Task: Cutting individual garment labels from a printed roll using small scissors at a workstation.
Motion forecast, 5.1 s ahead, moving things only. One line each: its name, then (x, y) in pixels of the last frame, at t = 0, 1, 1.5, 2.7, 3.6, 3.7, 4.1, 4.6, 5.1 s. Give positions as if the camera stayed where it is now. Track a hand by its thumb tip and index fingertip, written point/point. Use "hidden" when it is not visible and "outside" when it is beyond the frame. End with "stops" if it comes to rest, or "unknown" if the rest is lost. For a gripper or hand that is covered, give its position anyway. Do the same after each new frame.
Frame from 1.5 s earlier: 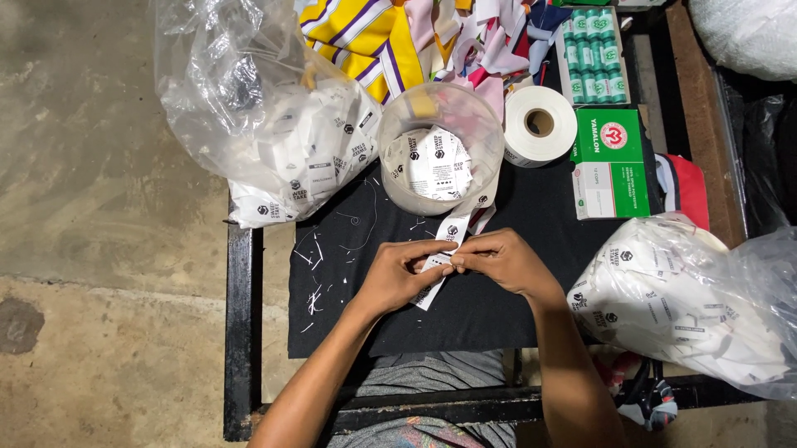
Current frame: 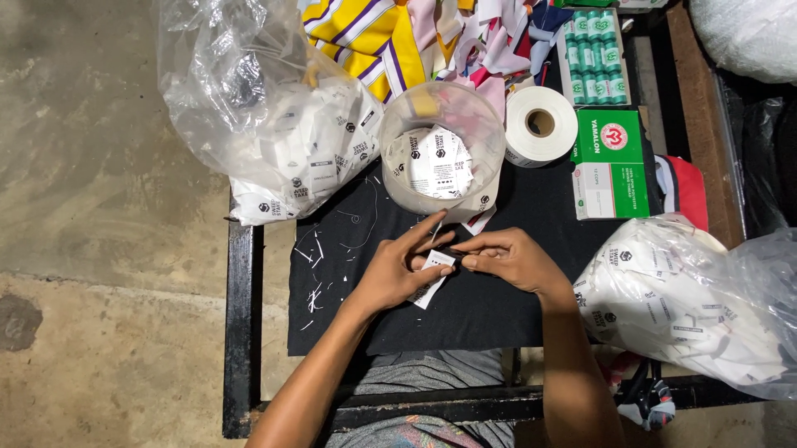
red and green thread snips: (461, 254) (464, 274) (469, 260) (481, 267) stops
printed label strip: (474, 217) (474, 217) (474, 217) (466, 223) (466, 221) (467, 220) (465, 235) (458, 228) (458, 241)
cut white garment label: (432, 276) (416, 251) (433, 250) hidden hidden hidden hidden hidden hidden
left hand: (448, 273)/(446, 209) (419, 229)/(423, 216) (430, 243)/(436, 228) (443, 162)/(463, 154) (441, 143)/(453, 128) (434, 219)/(445, 215) (461, 255)/(448, 231) (442, 259)/(435, 262) (437, 291)/(422, 294)
right hand: (467, 262)/(458, 254) (458, 274)/(450, 277) (440, 258)/(436, 253) (475, 232)/(465, 233) (484, 224)/(476, 223) (500, 212)/(491, 208) (525, 196)/(525, 178) (522, 195)/(528, 170) (525, 196)/(538, 170)

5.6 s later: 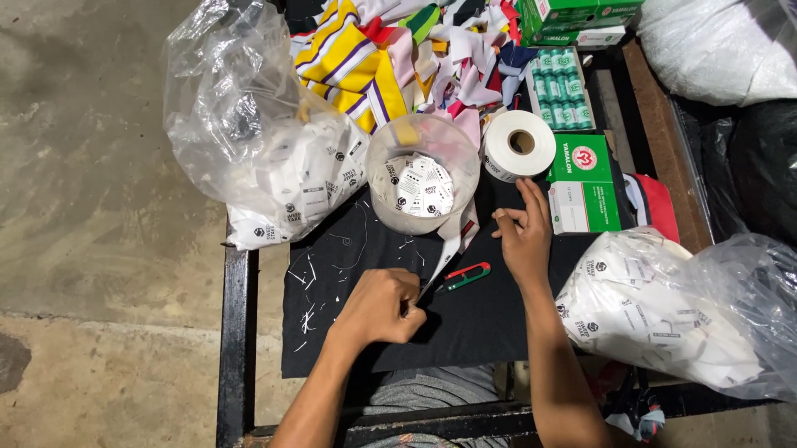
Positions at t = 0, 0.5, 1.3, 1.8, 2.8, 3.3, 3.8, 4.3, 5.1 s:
red and green thread snips: (464, 276) (464, 276) (464, 276) (464, 276) (455, 287) (461, 270) (451, 270) (446, 268) (439, 268)
printed label strip: (445, 258) (432, 252) (430, 258) (427, 276) (420, 264) stops
left hand: (415, 313)/(395, 316) (401, 295)/(383, 302) (423, 283)/(400, 273) (430, 302)/(434, 275) (417, 276)/(425, 258) (422, 268)/(423, 249) (425, 275)/(424, 249) (428, 278)/(429, 254) (427, 275)/(430, 253)
right hand: (503, 212)/(518, 183) (470, 239)/(469, 218) (436, 271)/(430, 253) (438, 262)/(427, 236) (447, 295)/(442, 287) (460, 280)/(458, 272) (452, 269)/(437, 268) (444, 272)/(431, 264) (443, 270)/(429, 263)

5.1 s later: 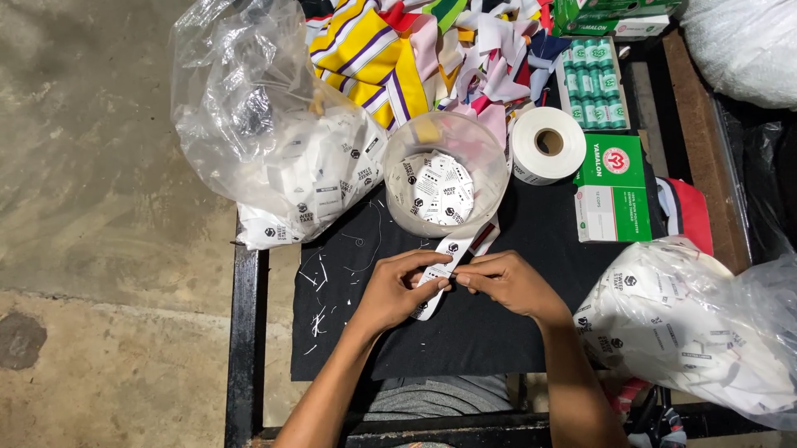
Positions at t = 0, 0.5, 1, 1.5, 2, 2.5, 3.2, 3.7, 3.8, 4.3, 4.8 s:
right hand: (461, 277)/(446, 269) (461, 277)/(445, 269) (459, 276)/(443, 268) (457, 276)/(442, 269) (457, 276)/(441, 269) (455, 277)/(442, 274) (453, 277)/(447, 284) (454, 277)/(441, 274) (457, 275)/(443, 273) (455, 275)/(444, 282) (454, 276)/(443, 279)

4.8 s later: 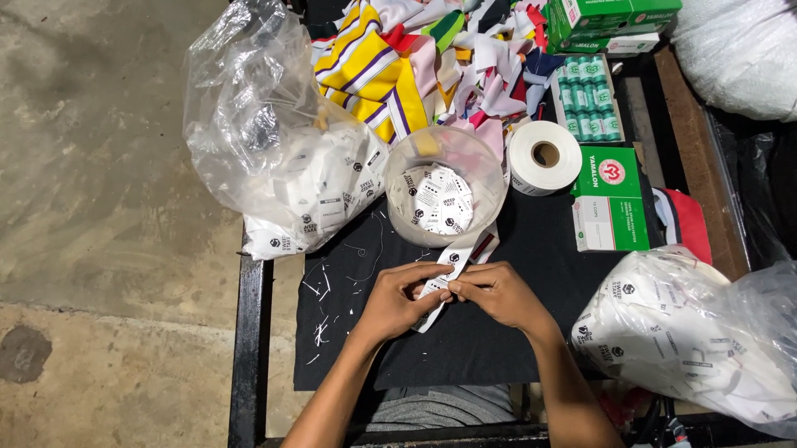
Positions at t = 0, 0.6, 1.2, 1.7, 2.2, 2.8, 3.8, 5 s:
red and green thread snips: hidden hidden hidden hidden (458, 284) hidden hidden (475, 293)
printed label strip: (443, 276) (443, 275) (444, 275) (444, 275) (442, 280) (444, 279) (444, 278) (472, 267)
left hand: (446, 295)/(453, 270) (445, 296)/(452, 270) (447, 296)/(453, 270) (447, 298)/(454, 270) (446, 303)/(452, 270) (449, 301)/(455, 270) (447, 304)/(453, 271) (408, 275)/(407, 261)

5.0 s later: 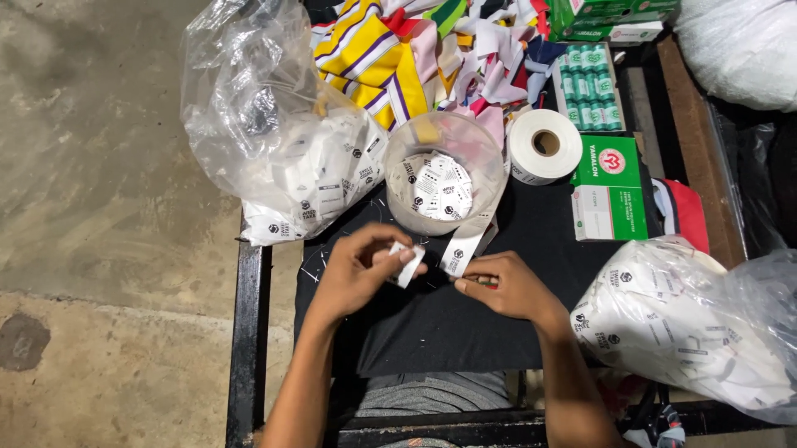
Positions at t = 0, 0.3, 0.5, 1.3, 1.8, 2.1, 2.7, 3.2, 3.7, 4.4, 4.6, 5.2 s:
red and green thread snips: (476, 280) (444, 327) (444, 322) (445, 324) (525, 273) (540, 233) (537, 245) stops
printed label strip: (462, 249) (462, 249) (462, 249) (462, 249) (462, 249) (480, 244) (483, 243) (484, 239) (478, 246) (468, 254) (469, 259) (471, 271)
cut white garment label: (406, 263) (451, 185) (460, 164) hidden hidden hidden hidden hidden hidden hidden hidden hidden
left hand: (410, 259)/(409, 245) (447, 187)/(463, 180) (451, 174)/(482, 144) (430, 170)/(432, 167) (490, 259)/(495, 257) (478, 295)/(485, 264) (471, 277)/(476, 269) (463, 266)/(468, 256) (457, 274)/(464, 273) (455, 285)/(445, 291) (456, 299)/(447, 302) (456, 313)/(444, 318)
right hand: (457, 283)/(448, 281) (447, 327)/(439, 333) (448, 322)/(439, 330) (449, 321)/(438, 329) (524, 257)/(502, 250) (530, 219)/(521, 216) (537, 212)/(519, 207) (544, 208)/(534, 194) (544, 209)/(535, 193) (535, 209)/(537, 185) (535, 210)/(535, 187) (541, 210)/(548, 188)

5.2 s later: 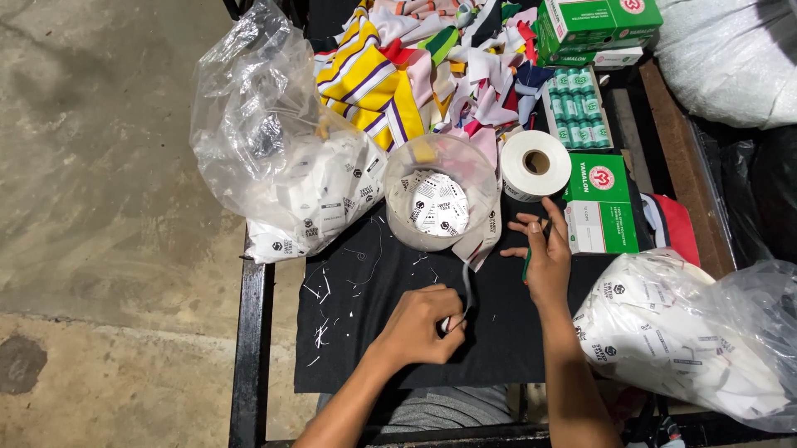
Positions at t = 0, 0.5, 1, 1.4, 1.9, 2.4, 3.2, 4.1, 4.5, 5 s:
red and green thread snips: (532, 253) (532, 255) (519, 260) (488, 284) (499, 274) (489, 270) (481, 288) (482, 291) (480, 294) (474, 288)
printed label strip: (468, 284) (480, 288) (476, 282) (454, 286) (450, 286) (440, 280) (434, 280) (442, 277) (442, 288) (433, 286)
left hand: (455, 326)/(443, 330) (457, 359)/(444, 354) (437, 314)/(424, 315) (449, 318)/(426, 316) (450, 293)/(423, 283) (446, 299)/(451, 285) (439, 299)/(444, 267) (439, 294)/(443, 285) (443, 320)/(450, 299) (443, 293)/(447, 269)
right hand: (534, 224)/(539, 202) (531, 223)/(556, 194) (493, 256)/(481, 247) (464, 291)/(445, 277) (468, 276)/(446, 254) (467, 271)/(451, 251) (465, 295)/(446, 284) (473, 296)/(457, 292) (474, 294)/(456, 293) (472, 294)/(455, 283)

